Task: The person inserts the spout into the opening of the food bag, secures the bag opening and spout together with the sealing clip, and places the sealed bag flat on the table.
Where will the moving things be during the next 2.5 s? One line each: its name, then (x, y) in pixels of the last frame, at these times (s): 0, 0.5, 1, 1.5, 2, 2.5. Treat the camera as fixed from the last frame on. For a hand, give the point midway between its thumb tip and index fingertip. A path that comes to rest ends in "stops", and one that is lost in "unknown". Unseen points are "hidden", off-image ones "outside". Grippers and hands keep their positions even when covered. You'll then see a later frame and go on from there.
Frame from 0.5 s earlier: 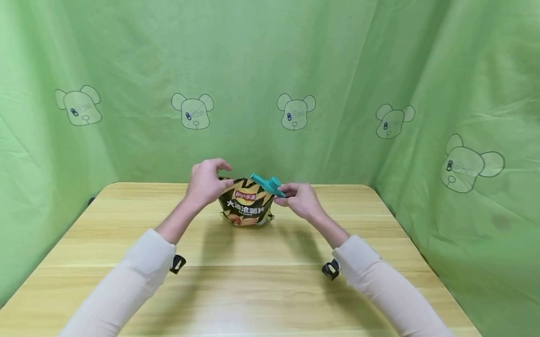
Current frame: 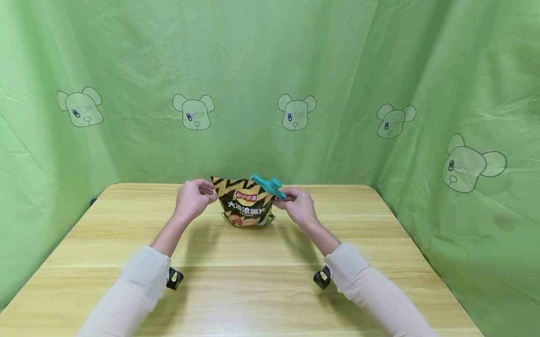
black and yellow chip bag with teal spout clip: (246, 203) (247, 201) (247, 201) (248, 198) (253, 203) (256, 213)
left hand: (230, 192) (233, 198) (234, 198) (235, 195) (241, 202) (244, 209)
right hand: (288, 198) (286, 200) (285, 202) (287, 199) (293, 201) (295, 209)

